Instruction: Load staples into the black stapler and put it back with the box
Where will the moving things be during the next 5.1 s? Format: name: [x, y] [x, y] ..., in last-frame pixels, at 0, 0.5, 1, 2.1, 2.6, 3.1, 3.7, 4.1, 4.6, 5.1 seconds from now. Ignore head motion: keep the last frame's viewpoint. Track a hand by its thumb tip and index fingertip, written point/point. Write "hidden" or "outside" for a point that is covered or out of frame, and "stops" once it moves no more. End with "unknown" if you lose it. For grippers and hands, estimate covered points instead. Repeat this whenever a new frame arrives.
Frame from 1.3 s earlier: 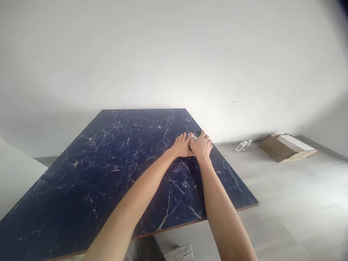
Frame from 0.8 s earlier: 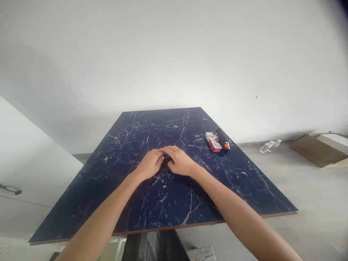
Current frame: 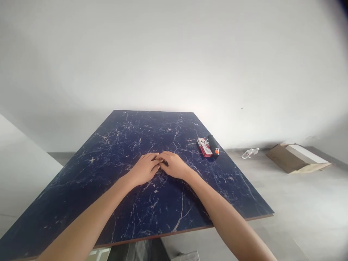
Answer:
black stapler with orange tip: [213, 146] [213, 146] [213, 142] [170, 149] [147, 152] [97, 158] [102, 153] [100, 155] stops
red and white staple box: [207, 152] [207, 152] [207, 152] [164, 161] [137, 161] hidden hidden hidden hidden hidden
small white printed box: [202, 143] [202, 143] [202, 143] [158, 148] [138, 151] [125, 149] [110, 147] [99, 146] stops
left hand: [160, 164]/[165, 161] [160, 165]/[163, 163] [161, 165]/[164, 159] [165, 171]/[160, 146] [140, 166]/[143, 149] [85, 164]/[101, 153] [90, 143]/[100, 143] [88, 143]/[96, 143] [95, 154]/[96, 157] [94, 156]/[95, 157]
right hand: [163, 162]/[157, 160] [161, 163]/[157, 163] [211, 139]/[221, 133] [168, 151]/[170, 148] [144, 152]/[151, 144] [101, 148]/[109, 148] [116, 144]/[111, 145] [124, 148]/[114, 149] [123, 141]/[120, 140] [122, 153]/[114, 152]

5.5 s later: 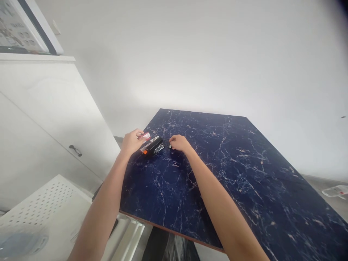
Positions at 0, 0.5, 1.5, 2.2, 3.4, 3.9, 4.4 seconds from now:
black stapler with orange tip: [152, 146] [152, 146] [157, 142] [159, 143] stops
red and white staple box: [146, 137] [170, 154] [182, 176] stops
left hand: [147, 139]/[146, 136] [170, 150]/[171, 154] [160, 141]/[158, 133] [214, 176]/[214, 166] [211, 172]/[215, 168] [210, 171]/[215, 169] [163, 133]/[162, 128]
right hand: [173, 145]/[168, 144] [174, 143]/[171, 142] [175, 153]/[175, 146] [217, 177]/[216, 169] [214, 174]/[215, 170] [213, 170]/[214, 170] [213, 168]/[214, 168]

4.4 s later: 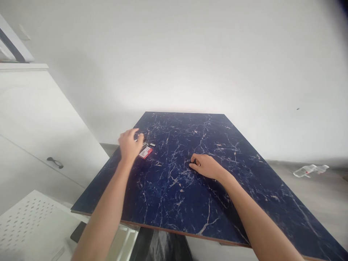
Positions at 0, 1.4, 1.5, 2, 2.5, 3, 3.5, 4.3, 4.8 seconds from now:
black stapler with orange tip: [137, 144] [180, 161] [179, 160] stops
silver strip of staples: [152, 145] [152, 145] [152, 145] [152, 145] [152, 145] [184, 177] [192, 162] [192, 161] [193, 159]
left hand: [143, 136]/[142, 131] [178, 167]/[179, 149] [177, 166]/[178, 148] [175, 162]/[175, 148] [170, 159]/[172, 156] [169, 159]/[172, 153] stops
right hand: [191, 164]/[193, 163] [190, 166]/[190, 163] [189, 165]/[190, 164] [201, 162]/[198, 159] [193, 169]/[190, 168] [187, 177]/[187, 179] [195, 163]/[195, 163] [194, 164]/[194, 162] [195, 160]/[195, 160]

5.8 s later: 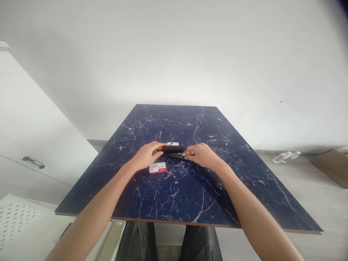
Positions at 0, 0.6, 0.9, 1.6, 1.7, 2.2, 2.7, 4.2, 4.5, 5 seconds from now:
black stapler with orange tip: [172, 150] [172, 149] [170, 150] [179, 154] stops
red and white staple box: [158, 168] [158, 168] [158, 168] [158, 167] [162, 163] [170, 163] stops
red and white staple box: hidden hidden hidden [158, 145] [158, 145] [158, 145] [159, 152] hidden hidden hidden
small white printed box: [173, 144] [173, 144] [173, 144] [173, 144] [173, 144] [173, 144] [173, 144] [170, 145] [171, 151] [171, 153]
left hand: [163, 152]/[167, 145] [163, 153]/[165, 144] [164, 154]/[166, 141] [159, 173]/[166, 159] [165, 169]/[168, 156] [169, 162]/[173, 149] [160, 160]/[164, 146] [167, 148]/[172, 144] [169, 151]/[173, 147] [171, 174]/[174, 143]
right hand: [187, 156]/[186, 156] [190, 154]/[186, 150] [184, 159]/[179, 137] stops

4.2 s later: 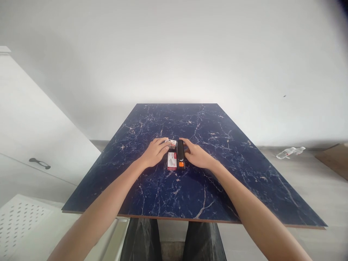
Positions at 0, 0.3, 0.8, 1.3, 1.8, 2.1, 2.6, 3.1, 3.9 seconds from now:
black stapler with orange tip: [181, 154] [181, 154] [180, 154] [218, 147] [253, 136] [250, 140] stops
red and white staple box: [172, 161] [172, 161] [172, 164] [209, 155] [245, 144] [243, 147] stops
small white printed box: [171, 144] [172, 149] [172, 151] [207, 145] [238, 134] [235, 137] stops
left hand: [168, 147]/[173, 143] [170, 150]/[174, 146] [173, 173]/[175, 142] [211, 164]/[211, 136] [250, 157]/[241, 128] [208, 143]/[206, 140] [177, 152]/[180, 151] [177, 153]/[181, 153] [179, 148]/[178, 153]
right hand: [187, 153]/[178, 139] [187, 153]/[179, 139] [187, 153]/[179, 138] [214, 148]/[218, 134] [252, 130]/[251, 128] [220, 131]/[215, 126] [180, 154]/[175, 142] stops

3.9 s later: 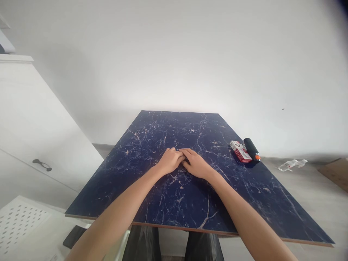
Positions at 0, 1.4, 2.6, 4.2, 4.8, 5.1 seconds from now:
black stapler with orange tip: [252, 150] [252, 150] [251, 146] [149, 139] [154, 137] [154, 137]
small white printed box: [237, 146] [237, 146] [237, 146] [138, 137] [138, 140] [138, 140]
left hand: [183, 155]/[182, 160] [184, 162]/[175, 168] [166, 153]/[155, 156] [150, 146]/[145, 133] [150, 143]/[158, 139] [153, 144]/[159, 140]
right hand: [185, 159]/[179, 149] [185, 155]/[188, 163] [244, 144]/[249, 140] [149, 131]/[148, 130] [153, 131]/[153, 131] [154, 133]/[154, 130]

